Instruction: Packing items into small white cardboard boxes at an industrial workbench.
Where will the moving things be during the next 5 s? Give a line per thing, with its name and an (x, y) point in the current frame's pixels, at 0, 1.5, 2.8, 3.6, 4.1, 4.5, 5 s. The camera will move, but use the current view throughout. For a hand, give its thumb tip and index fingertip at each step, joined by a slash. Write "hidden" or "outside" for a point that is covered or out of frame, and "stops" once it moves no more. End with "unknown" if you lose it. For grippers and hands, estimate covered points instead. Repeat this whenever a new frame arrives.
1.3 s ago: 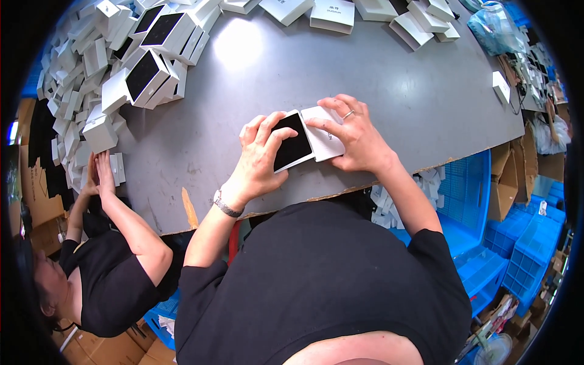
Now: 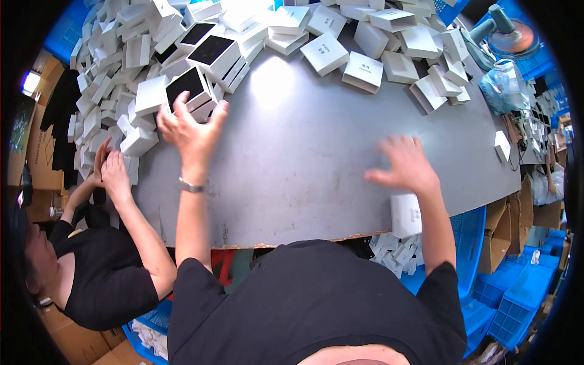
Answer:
white box tray with black insert: (187, 89) (292, 196) hidden hidden hidden hidden hidden
white printed box sleeve: (324, 53) (325, 191) (437, 190) stops
white box tray with black insert: hidden (198, 97) (197, 94) (309, 190) (336, 200) (340, 201) hidden
white printed box sleeve: (363, 72) (363, 72) (363, 72) (359, 174) (367, 206) (363, 204) (409, 167)
left hand: (227, 106)/(192, 93) (283, 215)/(292, 170) (203, 116)/(182, 93) (302, 210)/(301, 176) (321, 218)/(328, 174) (321, 221)/(333, 173) (350, 202)/(360, 165)
right hand: (369, 170)/(372, 135) (331, 210)/(321, 190) (373, 109)/(382, 80) (357, 196)/(364, 168) (361, 222)/(368, 199) (351, 225)/(357, 197) (385, 187)/(401, 157)

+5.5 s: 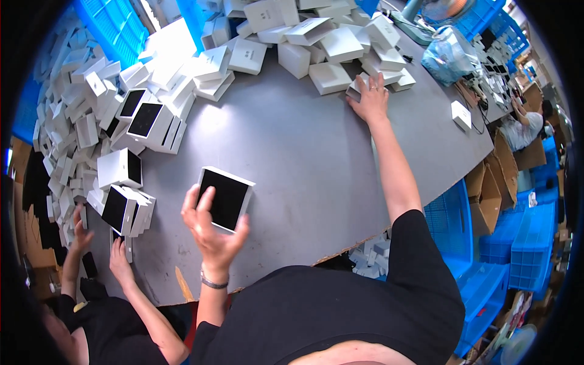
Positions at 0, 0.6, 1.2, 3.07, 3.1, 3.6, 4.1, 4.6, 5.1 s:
white box tray with black insert: (224, 199) (296, 209) (284, 203) hidden hidden hidden hidden hidden hidden
white printed box sleeve: (360, 89) (346, 169) (332, 181) (375, 254) (375, 254) hidden hidden hidden hidden
white box tray with black insert: (237, 197) (237, 197) (237, 197) (225, 194) (227, 194) (223, 211) (256, 228) (253, 231) hidden
white printed box sleeve: (308, 30) hidden hidden (318, 40) (325, 40) (281, 182) (290, 207) (291, 205) (308, 208)
left hand: (245, 218)/(216, 189) (295, 234)/(284, 198) (286, 225)/(265, 184) (235, 214)/(205, 182) (235, 214)/(205, 183) (237, 225)/(202, 196) (262, 245)/(245, 206) (256, 229)/(220, 194) (204, 207)/(173, 189)
right hand: (347, 101)/(356, 76) (348, 194)/(333, 153) (340, 185)/(346, 142) (325, 60)/(313, 37) (326, 56)/(316, 35) (290, 207)/(271, 180) (297, 223)/(276, 206) (302, 228)/(280, 212) (317, 228)/(300, 197)

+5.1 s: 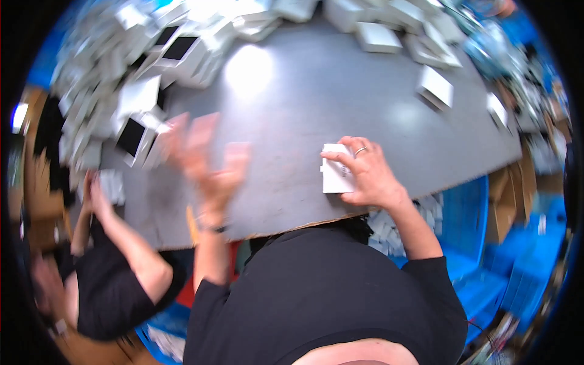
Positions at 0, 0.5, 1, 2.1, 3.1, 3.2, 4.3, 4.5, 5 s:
white box tray with black insert: (131, 138) (141, 128) (266, 174) (299, 171) hidden hidden hidden hidden hidden
white printed box sleeve: (435, 88) (413, 78) (389, 149) (341, 169) (308, 192) (320, 184) (412, 196) stops
white box tray with black insert: hidden hidden (136, 149) (136, 149) (136, 149) (136, 149) (263, 144) (249, 140) (280, 164)
white printed box sleeve: (378, 37) (378, 37) (378, 37) (378, 37) (378, 37) (378, 37) (343, 119) (313, 154) (322, 166)
left hand: (229, 149)/(198, 125) (164, 138)/(142, 127) (276, 196)/(273, 172) (300, 192)/(300, 159) (301, 159)/(282, 124) (271, 150)/(247, 125) (269, 168)/(255, 132) (264, 162)/(232, 125) (284, 184)/(263, 137)
right hand: (345, 190)/(334, 153) (401, 92)/(418, 70) (396, 177)/(416, 133) (342, 191)/(335, 152) (322, 203)/(302, 168) (339, 206)/(323, 171) (353, 135)/(363, 105) (338, 170)/(315, 147) (325, 189)/(319, 171)

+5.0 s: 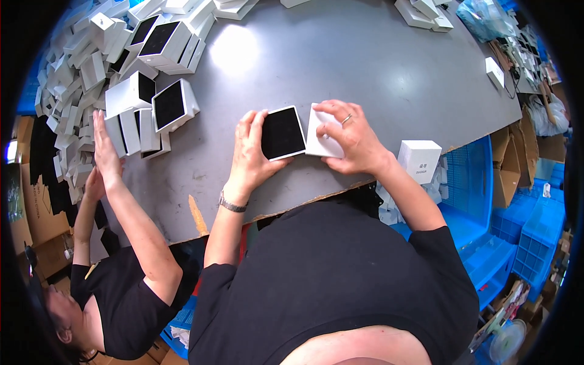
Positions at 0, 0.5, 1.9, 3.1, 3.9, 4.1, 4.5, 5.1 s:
white box tray with black insert: (171, 105) (171, 105) (220, 95) (280, 147) (278, 154) (287, 160) hidden hidden
white printed box sleeve: hidden hidden (330, 102) (325, 137) (320, 137) (322, 145) (300, 145) hidden
white box tray with black insert: hidden hidden (203, 90) (203, 90) (203, 90) (203, 90) (203, 90) (231, 93)
white printed box sleeve: hidden hidden (414, 15) (414, 15) (414, 15) (414, 15) (414, 15) (401, 13)
left hand: (287, 155)/(262, 108) (324, 162)/(286, 99) (233, 129)/(222, 108) (294, 170)/(282, 125) (286, 171)/(277, 129) (291, 178)/(292, 128) (293, 146)/(266, 94) (251, 122)/(240, 93)
right hand: (330, 155)/(323, 137) (324, 160)/(313, 140) (336, 127)/(325, 92) (333, 159)/(320, 127) (326, 158)/(315, 130) (330, 164)/(316, 137) (307, 168)/(287, 132) (390, 36)/(403, 22)

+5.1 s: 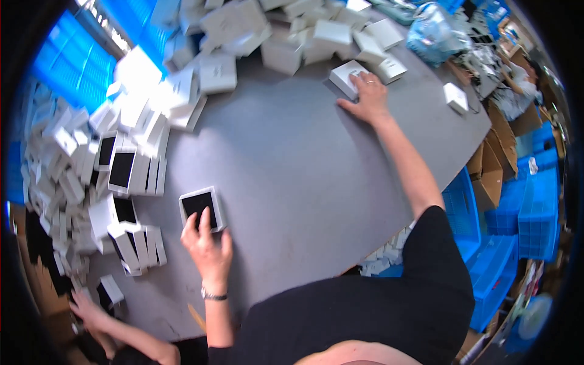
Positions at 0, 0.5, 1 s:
white box tray with black insert: (200, 210) (234, 208) (250, 233)
white printed box sleeve: (349, 78) (305, 196) (291, 228)
left hand: (224, 232)/(207, 209) (235, 230)/(234, 205) (247, 255)/(247, 241)
right hand: (343, 102)/(354, 81) (319, 206)/(314, 183) (303, 235)/(292, 217)

